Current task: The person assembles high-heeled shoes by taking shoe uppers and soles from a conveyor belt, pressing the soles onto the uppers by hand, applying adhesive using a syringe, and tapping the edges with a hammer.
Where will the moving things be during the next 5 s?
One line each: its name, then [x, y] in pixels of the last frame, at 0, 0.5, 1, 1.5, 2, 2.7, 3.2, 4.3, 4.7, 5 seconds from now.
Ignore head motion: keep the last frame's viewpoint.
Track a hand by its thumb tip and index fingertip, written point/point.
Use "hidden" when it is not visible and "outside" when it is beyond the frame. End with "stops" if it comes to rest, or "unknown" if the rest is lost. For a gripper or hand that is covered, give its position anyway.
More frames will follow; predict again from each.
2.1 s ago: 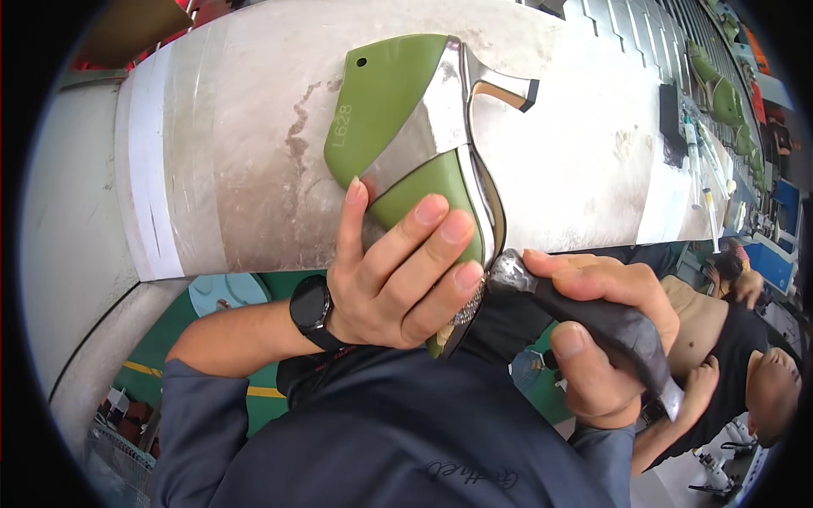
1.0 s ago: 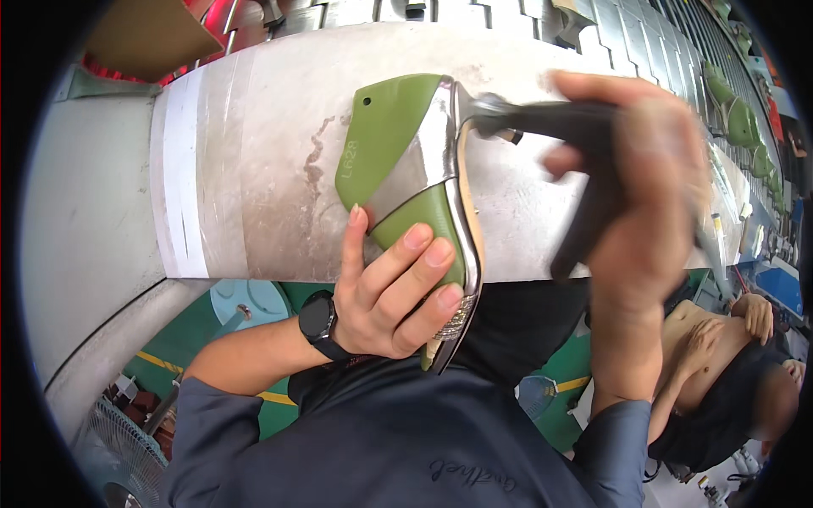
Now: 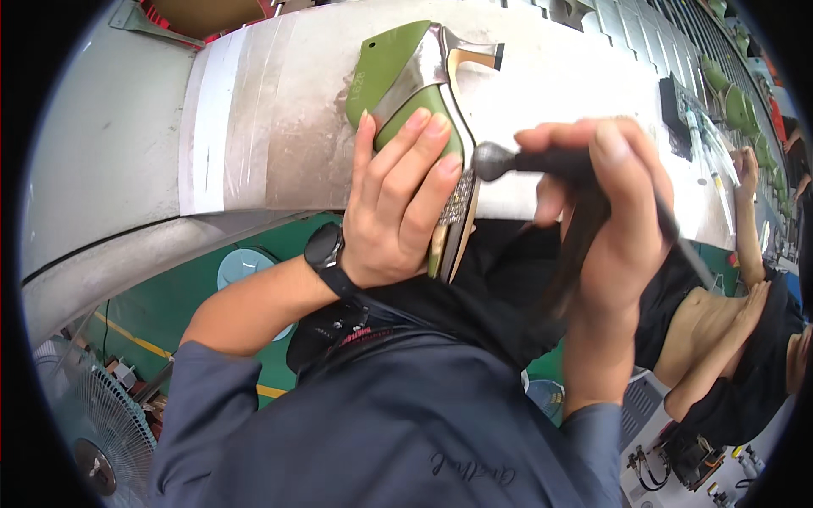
silver high-heeled shoe on green last: [419, 121] [415, 122] [424, 123] [450, 155] [464, 172] [464, 170] [465, 166] [439, 165] [364, 133] [407, 123]
cobbler's hammer: [582, 175] [581, 141] [595, 258] [604, 126] stops
glue syringe with green tip: hidden hidden hidden [691, 143] [613, 300] [565, 308] [565, 319] [737, 166] hidden hidden
left hand: [468, 217]/[444, 155] [469, 213]/[448, 152] [461, 198]/[460, 164] [490, 248]/[480, 189] [494, 239]/[515, 218] [501, 243]/[520, 223] [500, 240]/[519, 222] [456, 270]/[401, 181] [226, 215]/[266, 137] [233, 144]/[275, 88]
right hand: [611, 136]/[558, 126] [601, 105]/[546, 106] [578, 213]/[560, 194] [691, 161]/[692, 148] [561, 433]/[602, 311] [542, 433]/[557, 356] [571, 458]/[567, 373] [755, 169]/[724, 148] [664, 205]/[605, 173] [544, 192]/[525, 103]

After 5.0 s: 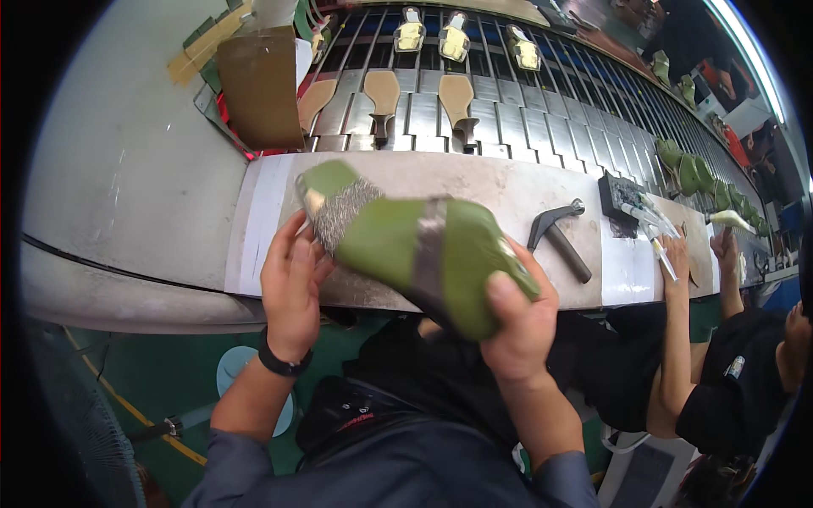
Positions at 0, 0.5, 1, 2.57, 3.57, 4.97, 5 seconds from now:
silver high-heeled shoe on green last: [413, 248] [288, 217] [250, 210] stops
silver shoe upper on green last: [453, 38] [453, 38] [453, 38] [466, 37] [408, 210] [435, 256] [435, 257]
tan sole with silver heel: [457, 104] [457, 104] [457, 104] [491, 135] [548, 183] [529, 295] [530, 296]
left hand: [304, 246]/[323, 213] [267, 250]/[268, 224] [249, 226]/[210, 188] [471, 59]/[442, 34] [362, 254]/[334, 219] [424, 331]/[437, 303] [424, 330]/[438, 302]
right hand: [488, 280]/[479, 231] [414, 368]/[407, 321] [406, 260]/[420, 234] [491, 150]/[504, 147] [566, 226]/[568, 204] [571, 372]/[560, 331] [563, 364]/[549, 327]

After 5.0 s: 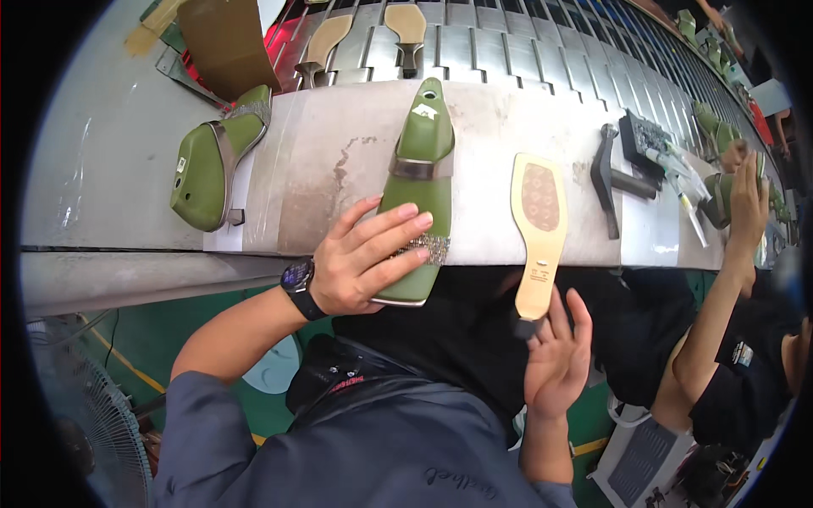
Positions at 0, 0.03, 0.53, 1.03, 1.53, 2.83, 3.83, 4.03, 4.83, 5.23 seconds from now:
silver shoe upper on green last: [418, 190] [421, 193] [473, 232] [429, 224] [464, 172] [402, 173] [390, 188] [435, 181] [489, 193] [451, 175]
tan sole with silver heel: [537, 241] [539, 244] [542, 252] [510, 290] [529, 328] [412, 346] [398, 356] [384, 369] [485, 224] [472, 288]
left hand: [411, 280]/[423, 247] [411, 279]/[424, 246] [414, 264]/[421, 232] [441, 213]/[443, 123] [516, 129]/[528, 47] [495, 315]/[537, 134] [476, 271]/[540, 153] [413, 110]/[548, 139] [515, 28]/[579, 44] [501, 211]/[522, 94]
right hand: [582, 339]/[572, 287] [574, 328]/[560, 281] [512, 291]/[494, 274] [484, 323]/[476, 301] [532, 319]/[507, 288] [509, 296]/[463, 277] [502, 307]/[469, 283] [506, 294]/[471, 275] [594, 193]/[547, 175] [584, 244]/[533, 226]

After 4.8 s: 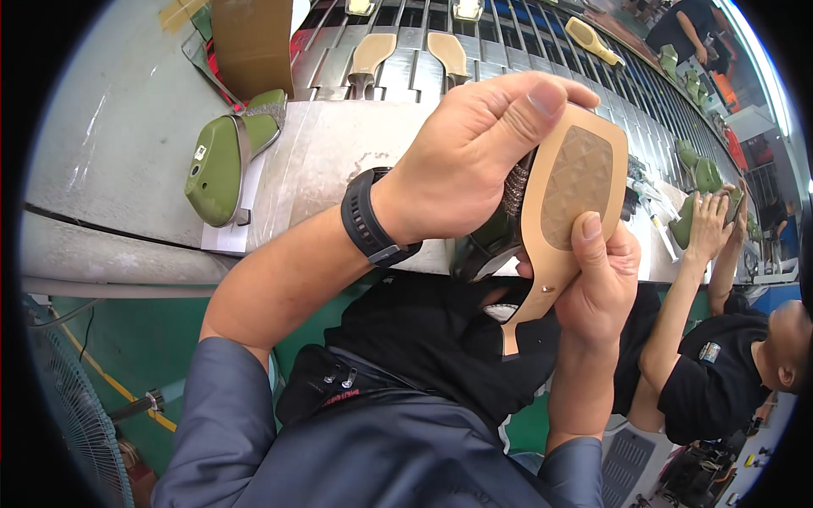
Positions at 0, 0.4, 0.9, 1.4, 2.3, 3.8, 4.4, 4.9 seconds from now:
silver shoe upper on green last: [508, 210] [506, 191] [462, 254] [424, 235] [483, 251] [432, 211] [448, 213] [451, 214]
tan sole with silver heel: [565, 216] [552, 251] [477, 313] [404, 285] [508, 236] [459, 223] [476, 221] [482, 217]
left hand: [557, 90]/[587, 98] [545, 217]/[547, 135] [487, 269]/[460, 226] [411, 202]/[374, 166] [425, 182]/[444, 181] [469, 83]/[485, 135] [478, 96]/[493, 128] [489, 100]/[491, 128]
right hand: [589, 212]/[551, 198] [584, 249]/[540, 237] [468, 331]/[479, 331] [424, 312]/[440, 304] [598, 259]/[583, 233] [475, 158]/[483, 143] [472, 158]/[481, 192] [463, 155]/[473, 174]

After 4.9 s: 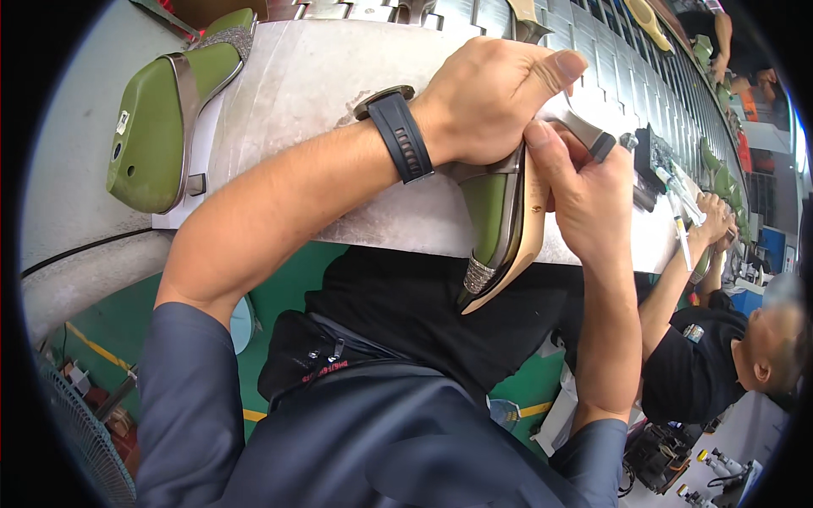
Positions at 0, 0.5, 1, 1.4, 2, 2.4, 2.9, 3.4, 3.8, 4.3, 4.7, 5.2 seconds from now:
cobbler's hammer: [639, 190] [639, 190] [639, 190] [639, 190] [639, 190] [639, 190] [639, 190] [639, 190] [639, 190] [639, 190] [616, 207] [617, 234]
silver shoe upper on green last: [493, 197] [490, 195] [488, 171] [502, 197] [508, 195] [503, 309] [478, 313] [482, 312] [501, 287] [495, 151] [516, 166] [520, 170]
tan sole with silver heel: [533, 210] [527, 213] [522, 193] [498, 239] [522, 236] [529, 333] [506, 338] [515, 333] [529, 317] [516, 189] [535, 191] [532, 190]
left hand: [586, 65]/[556, 91] [582, 58]/[552, 82] [478, 196]/[458, 127] [467, 250]/[469, 206] [511, 181]/[515, 147] [513, 316]/[507, 266] [487, 330]/[477, 283] [499, 324]/[483, 285] [513, 309]/[502, 250] [536, 158]/[526, 104] [535, 213]/[580, 106] [495, 220]/[573, 112]
right hand: [524, 124]/[527, 147] [510, 158]/[525, 158] [514, 200]/[542, 155] [506, 234]/[530, 217] [526, 273]/[533, 271] [494, 371]/[454, 330] [457, 371]/[442, 353] [484, 369]/[461, 307] [471, 335]/[467, 279] [644, 214]/[650, 179] [634, 213]/[621, 177] [591, 208]/[596, 184]

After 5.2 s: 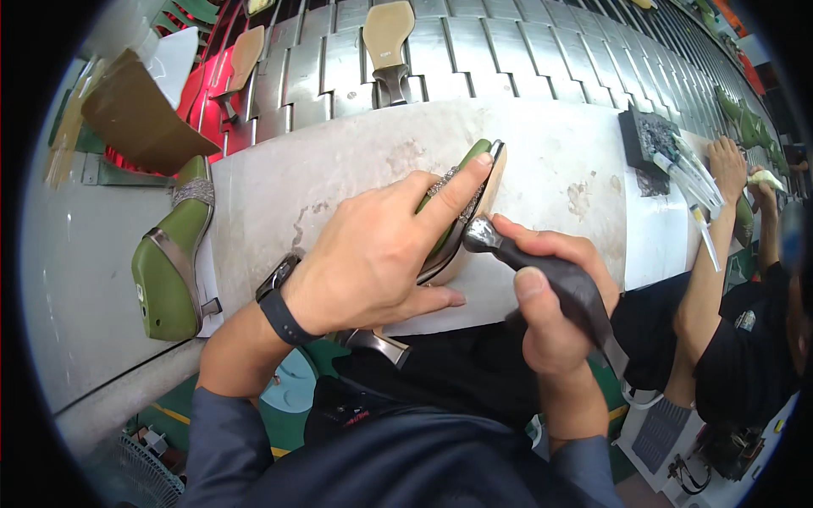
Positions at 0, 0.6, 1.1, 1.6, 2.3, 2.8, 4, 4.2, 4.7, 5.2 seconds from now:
cobbler's hammer: [559, 286] [557, 255] [471, 349] [450, 370] [572, 155] [640, 386] [498, 333] [485, 319] [461, 346] [454, 445]
silver shoe upper on green last: [438, 241] [431, 229] [445, 236] [444, 229] [433, 232] [418, 268] [346, 266] [343, 270] [346, 263] [348, 263]
tan sole with silver heel: [457, 258] [469, 229] [450, 262] [437, 286] [467, 243] [488, 259] [399, 279] [397, 279] [395, 260] [403, 265]
left hand: [437, 291]/[477, 153] [448, 242]/[445, 134] [443, 200]/[451, 157] [452, 198]/[446, 181] [458, 250]/[444, 153] [481, 317]/[493, 128] [420, 324]/[366, 297] [415, 335]/[377, 307] [391, 326]/[381, 308] [396, 318]/[385, 304]
right hand: [518, 265]/[523, 232] [518, 247]/[522, 207] [438, 320]/[447, 298] [406, 347]/[414, 316] [556, 125]/[546, 122] [646, 377]/[646, 297] [494, 318]/[471, 291] [489, 305]/[464, 280] [437, 371]/[448, 309] [417, 430]/[410, 399]

